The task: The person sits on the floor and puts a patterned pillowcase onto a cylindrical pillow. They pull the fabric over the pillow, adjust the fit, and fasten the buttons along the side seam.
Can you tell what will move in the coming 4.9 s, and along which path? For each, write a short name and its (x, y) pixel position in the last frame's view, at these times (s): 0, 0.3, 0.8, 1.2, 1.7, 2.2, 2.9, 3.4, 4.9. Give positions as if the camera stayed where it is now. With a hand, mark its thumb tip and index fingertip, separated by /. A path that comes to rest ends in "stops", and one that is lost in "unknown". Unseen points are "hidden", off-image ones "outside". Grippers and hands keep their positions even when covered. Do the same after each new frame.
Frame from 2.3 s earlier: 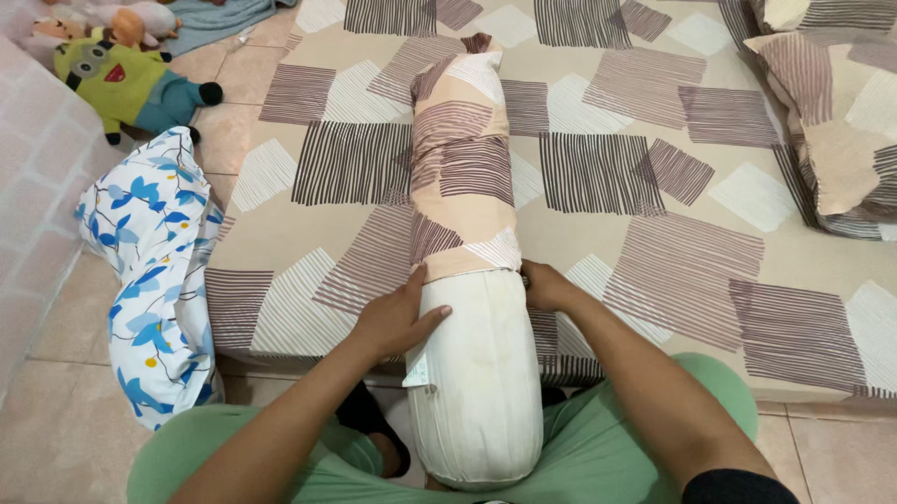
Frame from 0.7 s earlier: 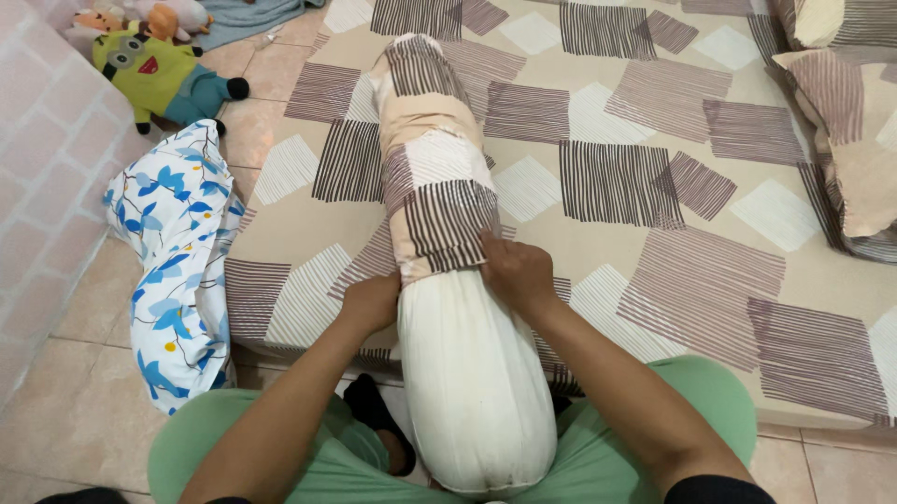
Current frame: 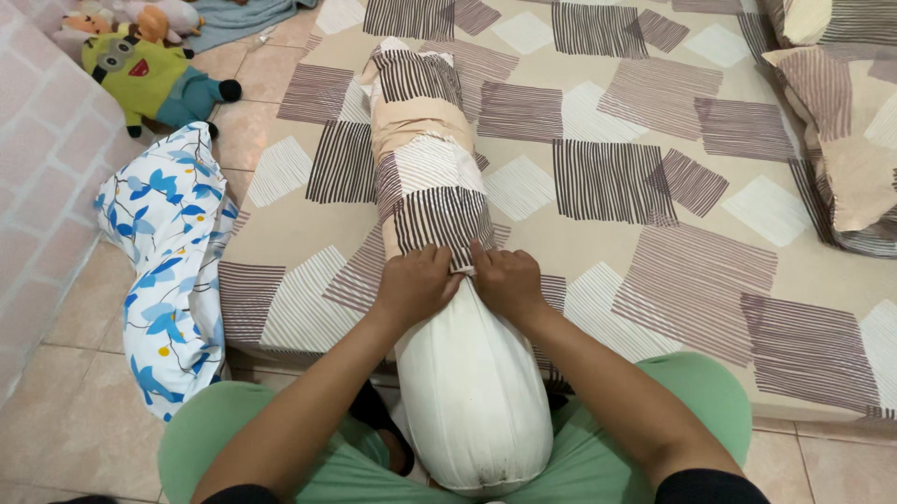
beige patterned bolster pillowcase: (428, 164) (426, 165) (427, 167) (431, 171) (429, 172) (431, 178) (432, 177) (432, 175) (438, 185)
left hand: (458, 279)/(440, 269) (453, 275)/(454, 264) (432, 273)/(431, 265) (389, 304)/(387, 306) (400, 290)/(397, 291) (383, 300)/(380, 305) (396, 321)/(389, 322) (380, 312)/(379, 313) (388, 322)/(385, 323)
right hand: (483, 266)/(476, 243) (473, 278)/(467, 258) (482, 263)/(476, 254) (510, 273)/(515, 272) (494, 281)/(484, 244) (516, 285)/(519, 284) (506, 298)/(510, 300) (516, 286)/(515, 260) (522, 301)/(524, 304)

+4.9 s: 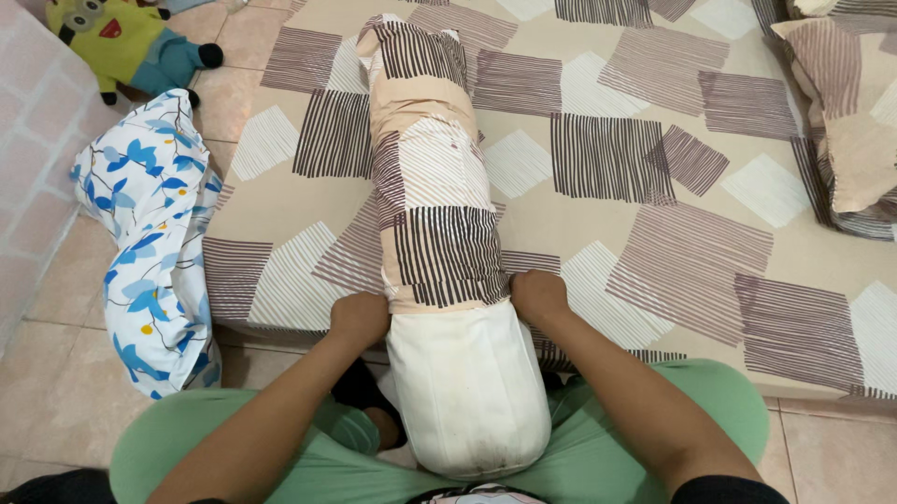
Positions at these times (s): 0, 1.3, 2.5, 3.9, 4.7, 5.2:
white cylindrical bolster pillow: (468, 388) (470, 394) (468, 404) (464, 390) (439, 392) (439, 395)
beige patterned bolster pillowcase: (430, 167) (435, 168) (431, 182) (435, 171) (480, 168) (498, 171)
left hand: (379, 312)/(375, 313) (406, 319)/(404, 320) (390, 333)/(385, 332) (401, 327)/(389, 323) (389, 294)/(388, 276) (420, 302)/(414, 306)
right hand: (518, 290)/(520, 293) (493, 306)/(496, 304) (508, 314)/(506, 309) (518, 321)/(513, 264) (470, 313)/(505, 239) (478, 310)/(473, 278)

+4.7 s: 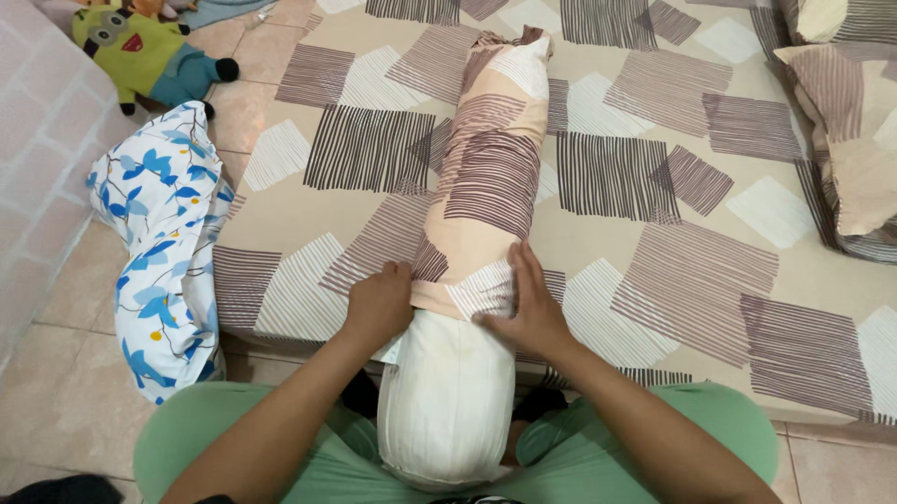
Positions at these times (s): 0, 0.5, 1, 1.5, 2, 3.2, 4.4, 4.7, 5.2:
white cylindrical bolster pillow: (447, 396) (447, 398) (451, 398) (474, 408) (485, 387) (468, 363) (466, 400) (466, 405) (477, 387)
beige patterned bolster pillowcase: (492, 176) (510, 180) (513, 180) (533, 194) (530, 184) (472, 169) (466, 181) stops
left hand: (400, 298)/(400, 280) (430, 306)/(424, 311) (416, 294)/(413, 288) (449, 323)/(443, 324) (452, 295)/(448, 296) (421, 290)/(419, 292) (468, 376)/(401, 313) (463, 360)/(403, 304) (480, 361)/(425, 303)
right hand: (480, 319)/(516, 246) (488, 315)/(483, 283) (503, 314)/(495, 278) (566, 323)/(567, 274) (570, 285)/(578, 250) (524, 282)/(526, 254) (436, 307)/(431, 301) (441, 332)/(439, 329) (521, 297)/(515, 264)

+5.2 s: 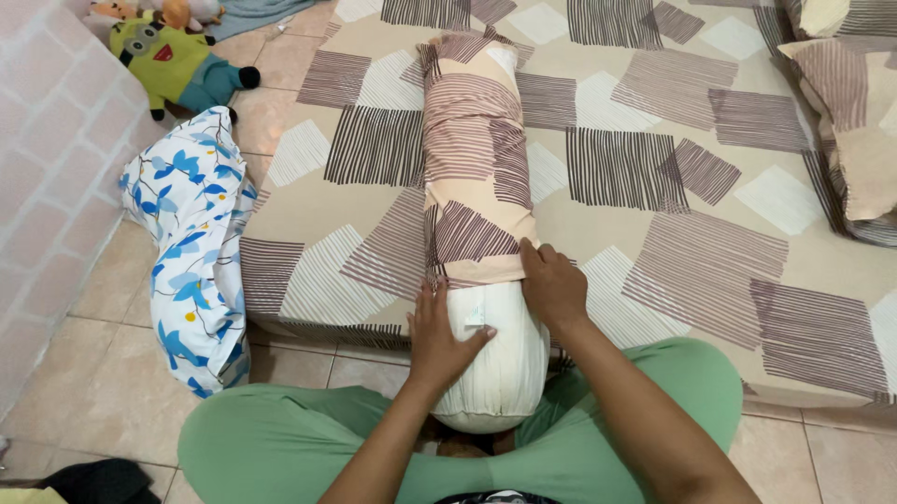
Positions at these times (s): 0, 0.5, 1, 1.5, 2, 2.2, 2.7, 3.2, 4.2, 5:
white cylindrical bolster pillow: (491, 357) (489, 367) (489, 368) (490, 364) (481, 378) (480, 375) (465, 375) (498, 368) (530, 371) (501, 348)
beige patterned bolster pillowcase: (476, 162) (478, 169) (480, 172) (486, 164) (479, 169) (475, 165) (473, 171) (513, 164) (552, 165) (526, 143)
left hand: (493, 333)/(439, 280) (497, 317)/(448, 268) (492, 315)/(459, 272) (485, 325)/(430, 281) (480, 332)/(422, 287) (475, 331)/(419, 287) (455, 328)/(410, 303) (515, 346)/(464, 288) (520, 347)/(499, 305) (495, 306)/(481, 275)
right hand: (530, 273)/(524, 242) (518, 309)/(513, 269) (540, 309)/(544, 302) (515, 285)/(512, 260) (485, 319)/(471, 287) (470, 308)/(456, 283) (441, 286)/(429, 269) (526, 285)/(525, 263) (558, 289)/(550, 261) (558, 273)/(552, 270)

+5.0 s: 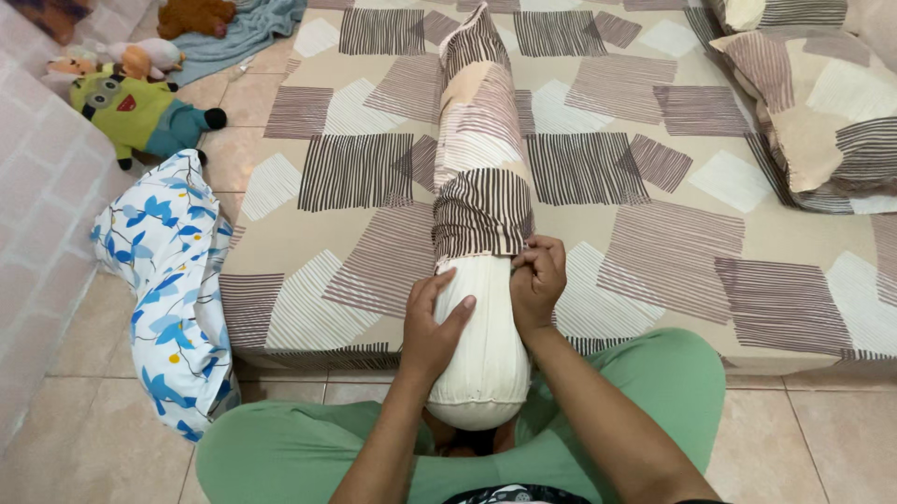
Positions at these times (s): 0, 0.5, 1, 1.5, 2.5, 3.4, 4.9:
white cylindrical bolster pillow: (481, 340) (471, 360) (477, 375) (493, 374) (475, 352) (455, 331) (503, 345)
beige patterned bolster pillowcase: (479, 146) (479, 157) (489, 170) (507, 176) (498, 167) (449, 144) (501, 160)
left hand: (470, 301)/(453, 274) (487, 337)/(440, 286) (501, 352)/(454, 306) (491, 354)/(449, 311) (435, 299)/(434, 297) (446, 318)/(415, 283) (542, 345)/(509, 291)
right hand: (526, 263)/(519, 261) (492, 285)/(478, 261) (503, 322)/(489, 283) (491, 295)/(477, 267) (497, 272)/(481, 245) (487, 257)/(486, 251) (520, 295)/(515, 265)

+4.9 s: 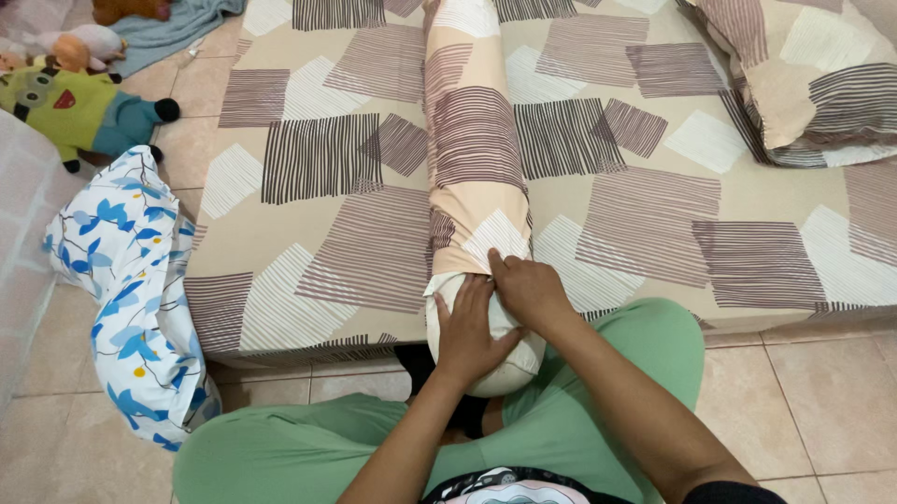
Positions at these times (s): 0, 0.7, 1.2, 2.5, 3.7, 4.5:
white cylindrical bolster pillow: (486, 333) (499, 336) (501, 333) (433, 335) (396, 333) (381, 339)
beige patterned bolster pillowcase: (474, 141) (488, 140) (493, 140) (432, 146) (410, 150) (401, 155)
left hand: (526, 332)/(490, 278) (515, 324)/(460, 278) (514, 327)/(466, 279) (443, 325)/(401, 286) (356, 317)/(337, 290) (419, 339)/(390, 294)
right hand: (502, 282)/(495, 251) (499, 277)/(487, 246) (527, 266)/(531, 232) (443, 278)/(431, 246) (448, 284)/(448, 242) (444, 278)/(443, 235)

